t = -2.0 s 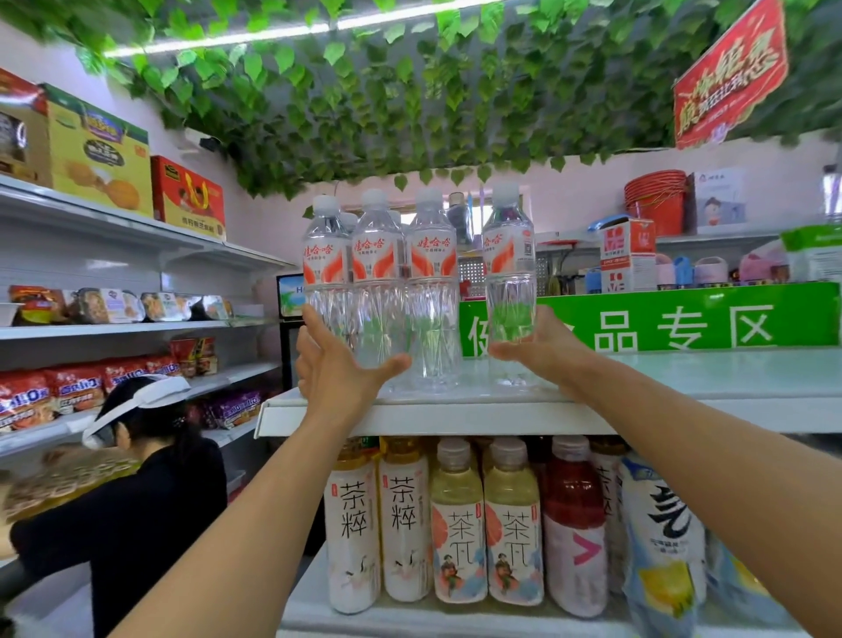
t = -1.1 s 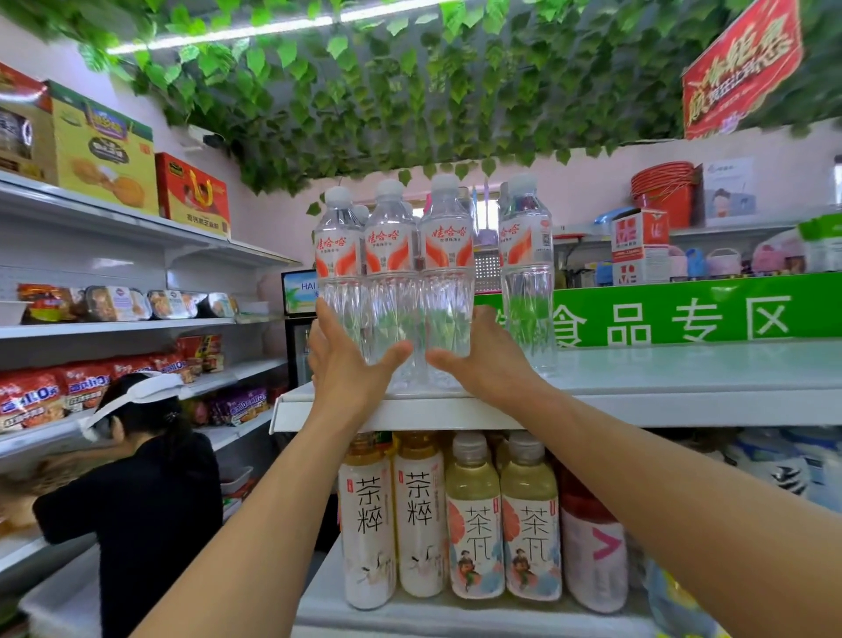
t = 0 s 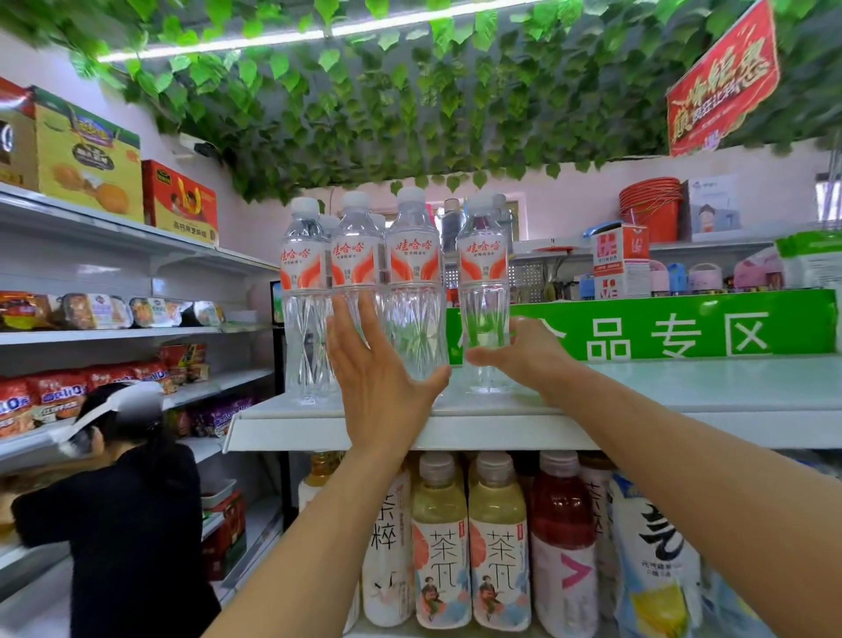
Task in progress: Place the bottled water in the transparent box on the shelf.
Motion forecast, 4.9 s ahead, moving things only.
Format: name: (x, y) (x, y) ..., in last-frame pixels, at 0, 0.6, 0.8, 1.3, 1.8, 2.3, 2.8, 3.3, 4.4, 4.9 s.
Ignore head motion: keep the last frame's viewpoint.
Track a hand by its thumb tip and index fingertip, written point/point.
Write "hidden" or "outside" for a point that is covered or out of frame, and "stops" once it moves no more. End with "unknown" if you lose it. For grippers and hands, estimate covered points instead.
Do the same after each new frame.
clear water bottle with red-white label: (484, 289) (470, 293) (471, 293) (469, 299) (469, 299) (469, 299) (469, 299) (469, 299) (469, 299) hidden
clear water bottle with red-white label: hidden hidden hidden hidden hidden hidden hidden outside (531, 324) (476, 283)
clear water bottle with red-white label: hidden hidden hidden hidden outside outside outside outside (398, 471) (396, 358)
left hand: (452, 362)/(358, 288) (451, 363)/(356, 291) (453, 362)/(358, 292) (444, 618)/(418, 548) outside outside unknown
right hand: (460, 355)/(483, 340) (454, 353)/(470, 345) (458, 353)/(480, 338) (519, 595)/(515, 541) outside unknown

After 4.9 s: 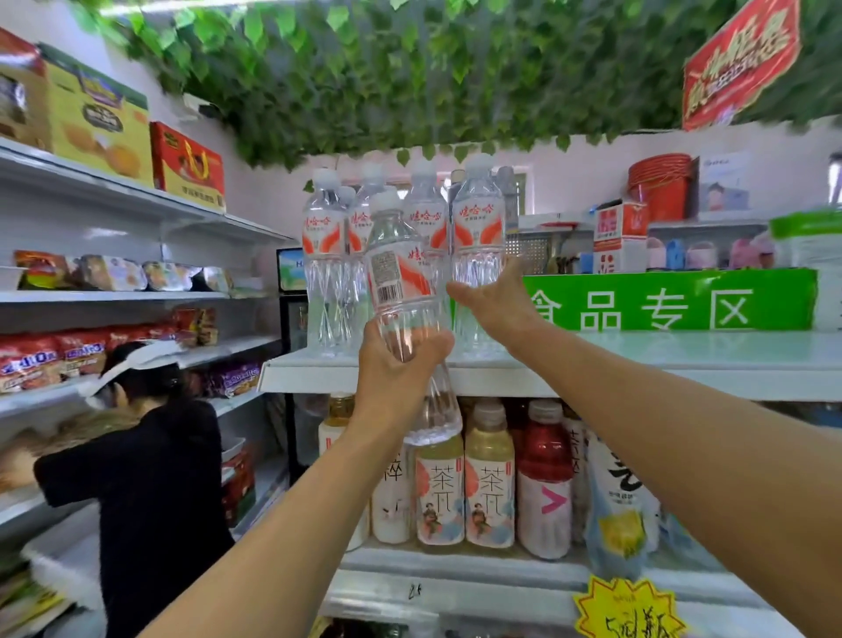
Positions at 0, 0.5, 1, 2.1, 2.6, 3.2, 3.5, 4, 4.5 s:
clear water bottle with red-white label: (408, 316) (416, 323) (415, 328) (484, 245) (476, 257) stops
left hand: (450, 330)/(416, 305) (453, 334)/(426, 310) (450, 331)/(423, 310) (445, 295)/(407, 238) (450, 324)/(403, 253) (448, 325)/(370, 267) (447, 325)/(369, 267) (447, 323)/(378, 265) (444, 319)/(389, 266)
right hand: (446, 280)/(512, 254) (460, 311)/(479, 298) (461, 311)/(477, 297) (461, 200)/(470, 215) (455, 319)/(493, 288) (460, 311)/(476, 285) (456, 312)/(479, 282) (479, 266)/(493, 270) (458, 313)/(472, 290)

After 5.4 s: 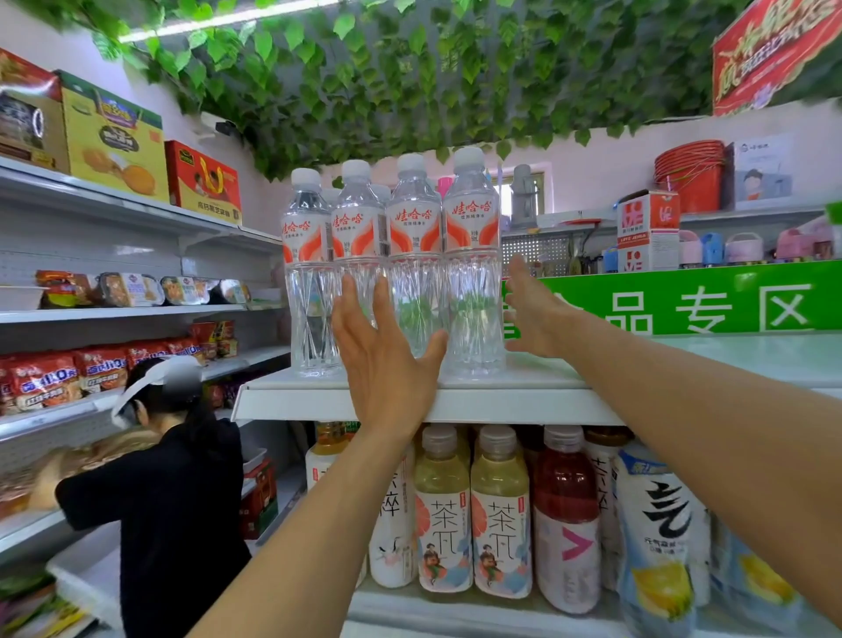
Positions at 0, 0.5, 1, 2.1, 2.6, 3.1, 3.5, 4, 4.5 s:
clear water bottle with red-white label: hidden hidden hidden outside outside outside outside (620, 253) (543, 253)
clear water bottle with red-white label: hidden hidden hidden outside outside outside outside (471, 402) (452, 335)
left hand: (442, 328)/(378, 275) (434, 337)/(381, 281) (409, 452)/(383, 388) outside outside outside outside (515, 385)/(476, 359) (480, 316)/(451, 305)
right hand: (511, 250)/(499, 276) (459, 322)/(477, 291) (493, 446)/(511, 380) outside outside outside outside (581, 288)/(581, 278) (510, 288)/(522, 275)

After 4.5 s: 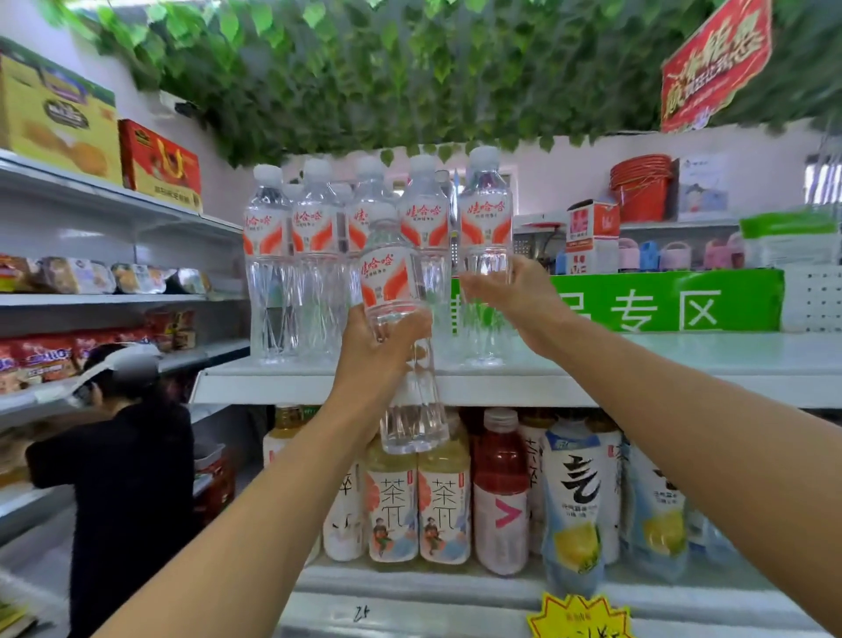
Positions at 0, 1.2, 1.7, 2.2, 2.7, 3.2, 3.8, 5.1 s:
clear water bottle with red-white label: (399, 326) (434, 268) (482, 259) (477, 258) (474, 260) (460, 251) stops
left hand: (425, 310)/(401, 300) (470, 248)/(424, 235) (450, 326)/(401, 261) (451, 332)/(397, 268) (450, 331)/(400, 271) (430, 425)/(414, 379) outside outside
right hand: (456, 286)/(468, 274) (410, 349)/(445, 334) (465, 313)/(477, 305) (459, 316)/(471, 310) (456, 315)/(471, 306) (491, 378)/(495, 340) outside outside

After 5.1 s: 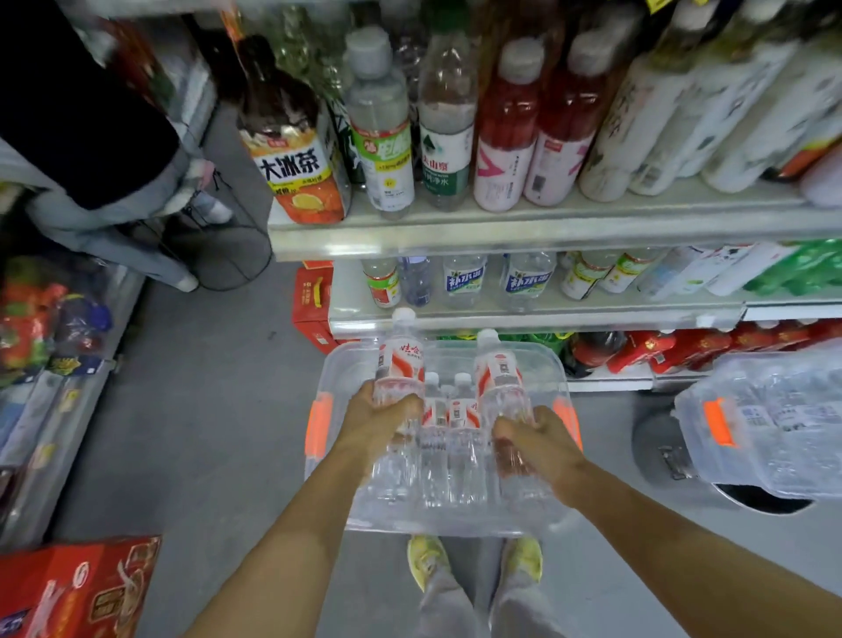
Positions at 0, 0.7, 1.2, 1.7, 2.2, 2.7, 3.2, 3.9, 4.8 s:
clear water bottle with red-white label: (509, 418) outside hidden hidden hidden hidden hidden hidden hidden
clear water bottle with red-white label: (397, 401) (259, 8) hidden hidden hidden hidden hidden hidden hidden
left hand: (419, 403)/(397, 375) (396, 98)/(342, 36) unknown
right hand: (494, 430)/(506, 429) (495, 74)/outside unknown

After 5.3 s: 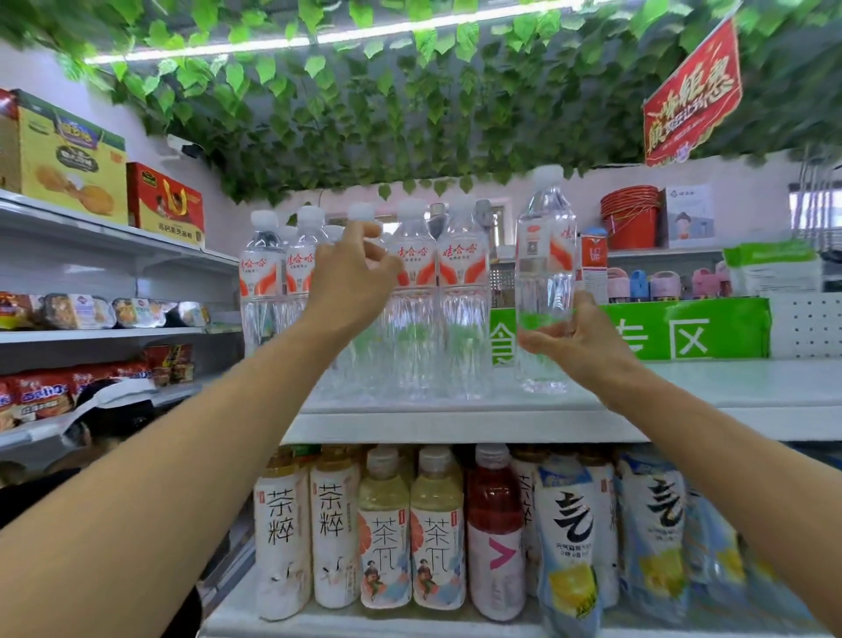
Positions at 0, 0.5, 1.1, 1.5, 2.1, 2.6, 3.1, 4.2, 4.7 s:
clear water bottle with red-white label: (545, 279) (530, 292) (530, 292) (530, 292) (530, 295) (537, 295) (516, 296) hidden hidden
left hand: (398, 253)/(381, 227) (439, 250)/(394, 197) (438, 269)/(400, 193) (434, 273)/(400, 204) (501, 310)/(470, 219) (501, 340)/(461, 250) (499, 351)/(450, 273) outside outside
right hand: (512, 337)/(543, 303) (509, 317)/(559, 272) (453, 351)/(500, 299) (455, 350)/(499, 299) (496, 336)/(542, 311) (514, 348)/(546, 318) (499, 348)/(532, 320) outside outside

